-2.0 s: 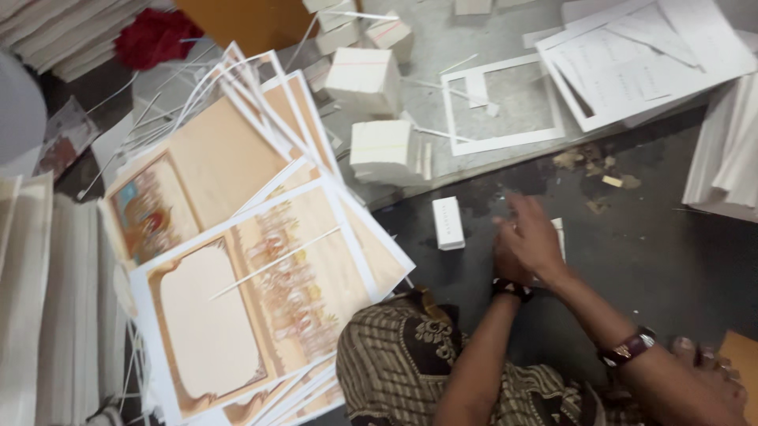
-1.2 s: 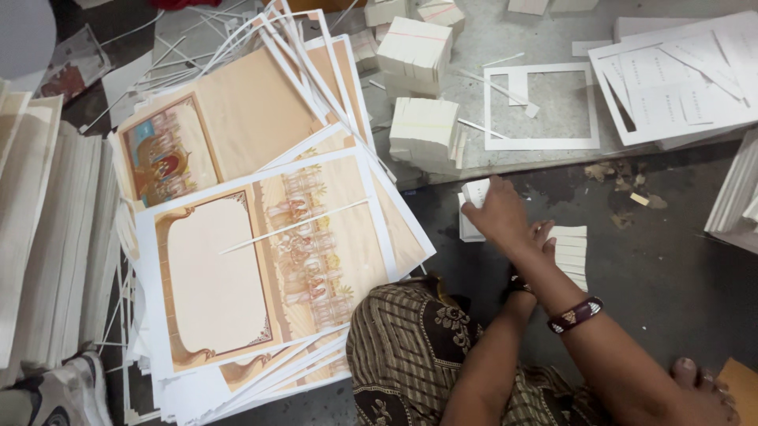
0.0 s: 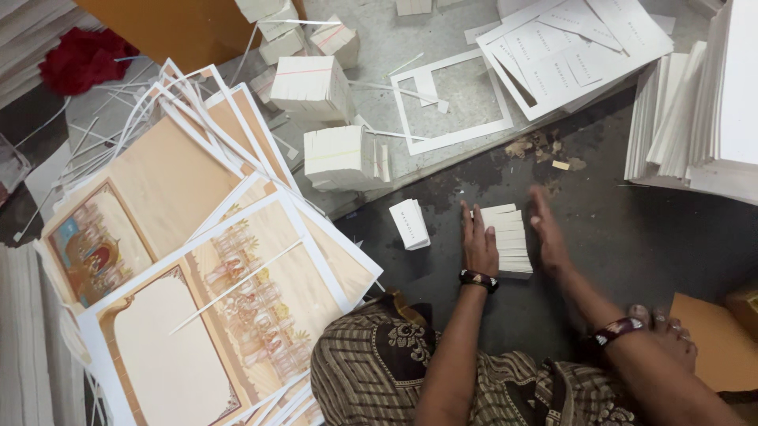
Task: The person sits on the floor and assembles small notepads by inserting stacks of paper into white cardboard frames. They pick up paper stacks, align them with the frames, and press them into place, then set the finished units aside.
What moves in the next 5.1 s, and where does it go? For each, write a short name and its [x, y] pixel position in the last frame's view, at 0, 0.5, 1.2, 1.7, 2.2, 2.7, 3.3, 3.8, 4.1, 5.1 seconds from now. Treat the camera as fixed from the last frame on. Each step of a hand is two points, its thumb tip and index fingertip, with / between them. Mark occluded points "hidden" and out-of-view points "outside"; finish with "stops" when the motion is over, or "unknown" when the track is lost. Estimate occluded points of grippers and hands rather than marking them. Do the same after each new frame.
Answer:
thick block of white cards: [507, 239] [500, 243] [495, 232] [468, 222] [461, 269] [473, 268] [468, 263] [470, 254] [341, 258] [388, 251]
small bunch of white cards: hidden hidden hidden hidden hidden hidden hidden [494, 208] [477, 194] [407, 222]
left hand: [489, 228]/[475, 204] [483, 230]/[476, 209] [449, 225]/[433, 210] [463, 247]/[473, 216] [419, 303]/[445, 246] [426, 298]/[453, 242] [434, 295]/[462, 245] [442, 287]/[461, 230] [324, 303]/[330, 243] [381, 275]/[392, 246]
right hand: [527, 215]/[527, 182] [497, 264]/[495, 204] [499, 266]/[497, 196] [471, 262]/[487, 179] [501, 231]/[481, 209] [516, 230]/[491, 210] [503, 219]/[486, 197] [520, 200]/[514, 183] [501, 174]/[489, 159] [568, 227]/[557, 214]

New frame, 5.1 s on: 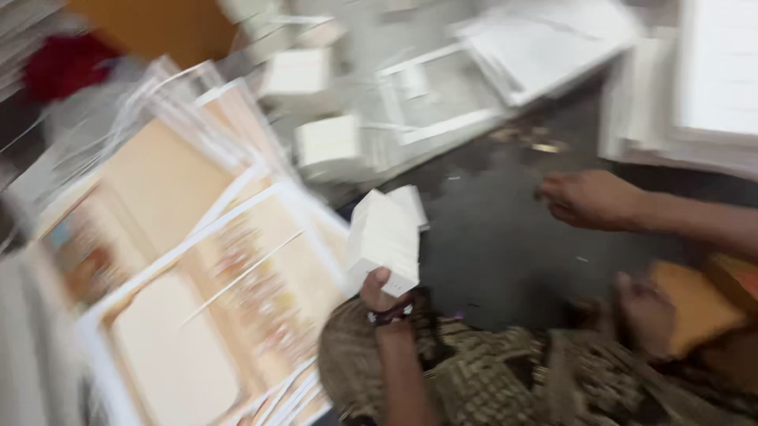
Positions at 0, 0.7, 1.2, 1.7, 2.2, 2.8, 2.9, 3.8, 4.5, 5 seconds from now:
thick block of white cards: [384, 240] [481, 264] [479, 264] [489, 251] [547, 250] [580, 243] [561, 217] [507, 195] [319, 119] [319, 135]
yellow-green rubber band: hidden hidden hidden [682, 246] [634, 228] [579, 208] hidden hidden hidden hidden
left hand: [378, 264]/[387, 236] [483, 291]/[465, 229] [480, 295]/[461, 231] [507, 272]/[472, 221] [560, 256]/[558, 221] [586, 267]/[568, 205] [578, 247]/[529, 186] [524, 194]/[479, 155] [351, 116]/[274, 102] [486, 211]/[476, 198]
right hand: [553, 208]/[543, 197] [745, 278]/[742, 268] [704, 262]/[704, 247] [685, 253]/[683, 249] [572, 228]/[571, 221] [577, 216]/[577, 211] [570, 237]/[569, 232] [604, 213]/[594, 197] [583, 249]/[577, 248] outside

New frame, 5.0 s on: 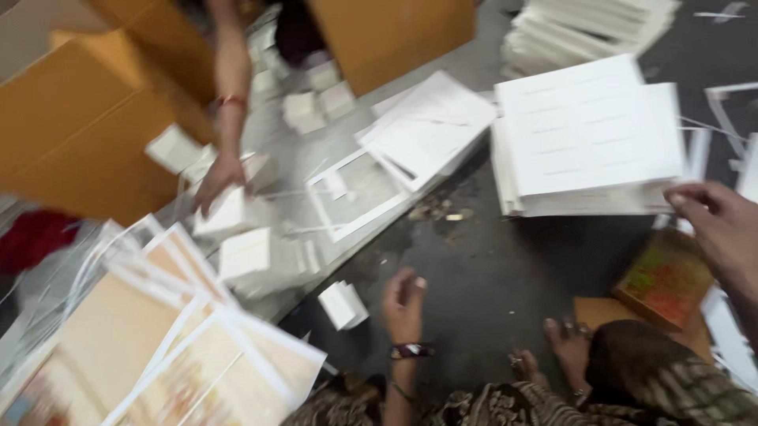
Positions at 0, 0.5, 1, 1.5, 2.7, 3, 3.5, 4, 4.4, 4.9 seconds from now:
batch of die-cut printed sheets: [574, 124] [572, 138] [564, 145] [564, 138] [506, 275] [508, 272] [504, 276] [514, 273] [509, 278] [503, 278]
left hand: [421, 282]/[411, 271] [517, 201]/[498, 182] [508, 204]/[491, 186] [502, 193]/[490, 178] [449, 291]/[442, 272] [461, 291]/[431, 261] [452, 291]/[450, 282] [461, 291]/[455, 279] [455, 294]/[453, 282] [453, 295]/[427, 264]
right hand: [678, 200]/[673, 196] [670, 181]/[672, 162] [658, 173]/[664, 161] [632, 145]/[621, 157] [538, 280]/[527, 260] [544, 280]/[547, 237] [531, 299]/[567, 261] [476, 324]/[466, 267] [485, 316]/[474, 259] [552, 306]/[564, 248]

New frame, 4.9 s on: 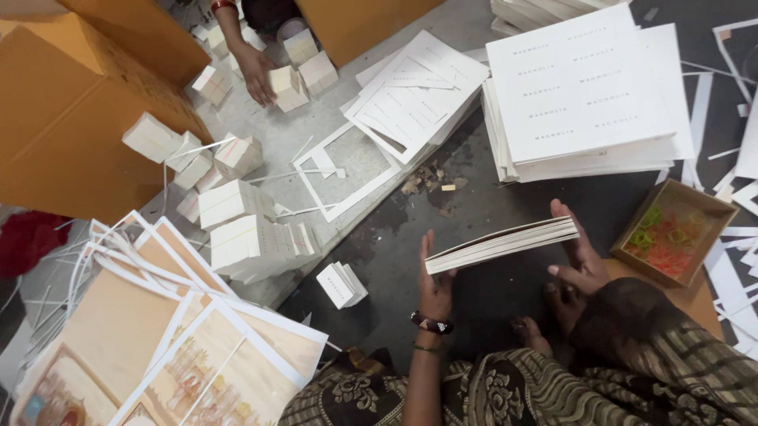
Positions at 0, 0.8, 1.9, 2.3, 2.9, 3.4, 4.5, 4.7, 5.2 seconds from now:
batch of die-cut printed sheets: [502, 245] [485, 242] [498, 263] [485, 244] [491, 268] [497, 273] [506, 286] [508, 281] [494, 276]
small stack of Magnolia cards: hidden hidden hidden hidden hidden hidden [470, 292] [470, 285] [521, 267]
left hand: [452, 266]/[424, 236] [442, 248]/[439, 235] [468, 272]/[460, 259] [455, 274]/[450, 268] [441, 255]/[442, 252] [455, 261]/[457, 263] [446, 276]/[466, 273] [441, 270]/[462, 272] [462, 289]/[453, 284]
right hand: [553, 269]/[564, 209] [522, 232]/[519, 223] [461, 241]/[455, 220] [456, 213]/[457, 198] [505, 224]/[519, 210] [453, 231]/[474, 240] [455, 252]/[461, 241] [455, 279]/[454, 263] [515, 254]/[508, 251]

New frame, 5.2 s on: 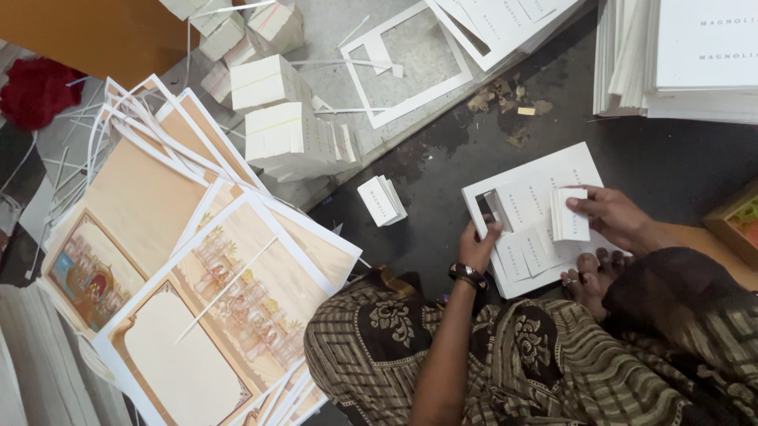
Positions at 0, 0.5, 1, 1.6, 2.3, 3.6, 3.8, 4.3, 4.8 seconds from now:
batch of die-cut printed sheets: [539, 219] [545, 226] [551, 223] [545, 222] [561, 218] [541, 214] [538, 216] [543, 213] [546, 216]
small stack of Magnolia cards: [570, 214] [525, 156] [468, 140] [460, 141] [468, 149] [481, 126] stops
left hand: [499, 226]/[488, 219] [491, 224]/[477, 215] [499, 227]/[490, 220] [474, 222]/[445, 203] [514, 214]/[489, 191] [513, 191]/[477, 194] [512, 193]/[478, 194] [514, 190]/[500, 186] [533, 197]/[517, 187]
right hand: [572, 200]/[562, 194] [519, 146]/[515, 130] [507, 147]/[509, 135] [452, 159]/[481, 96] [488, 154]/[481, 140] [486, 186]/[504, 175] [485, 186]/[507, 176] [494, 160]/[513, 172] [496, 167]/[507, 167]

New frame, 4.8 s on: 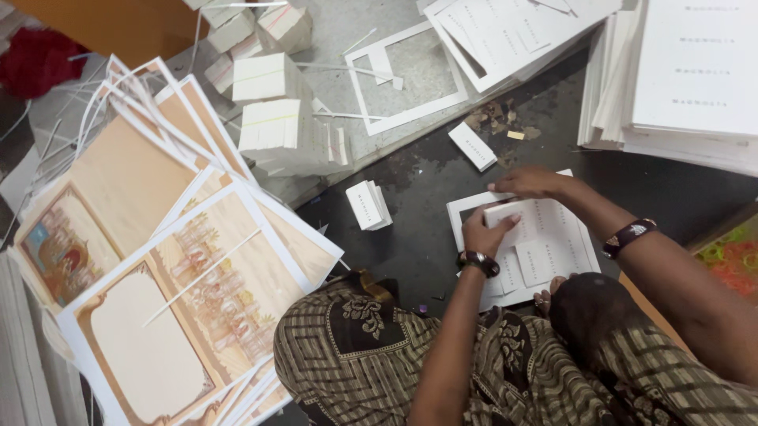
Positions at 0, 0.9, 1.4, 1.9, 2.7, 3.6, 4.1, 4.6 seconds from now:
small stack of Magnolia cards: [506, 217] [507, 209] [488, 208] [486, 201] [514, 222] [510, 224] [510, 223] [521, 222]
small stack of Magnolia cards: hidden hidden [519, 243] [521, 237] [547, 223] [553, 227] [543, 222] [552, 220]
left hand: [515, 220]/[501, 209] [514, 219]/[503, 202] [501, 214]/[495, 202] [498, 210]/[485, 197] [532, 217]/[515, 217] [511, 215]/[514, 210] [517, 213]/[513, 209] [537, 213]/[523, 214]
right hand: [483, 187]/[494, 188] [484, 168]/[485, 174] [521, 232]/[527, 217] [515, 231]/[517, 237] [535, 222]/[537, 213] [552, 218]/[540, 210] [548, 213]/[549, 204] [542, 227]/[548, 213]

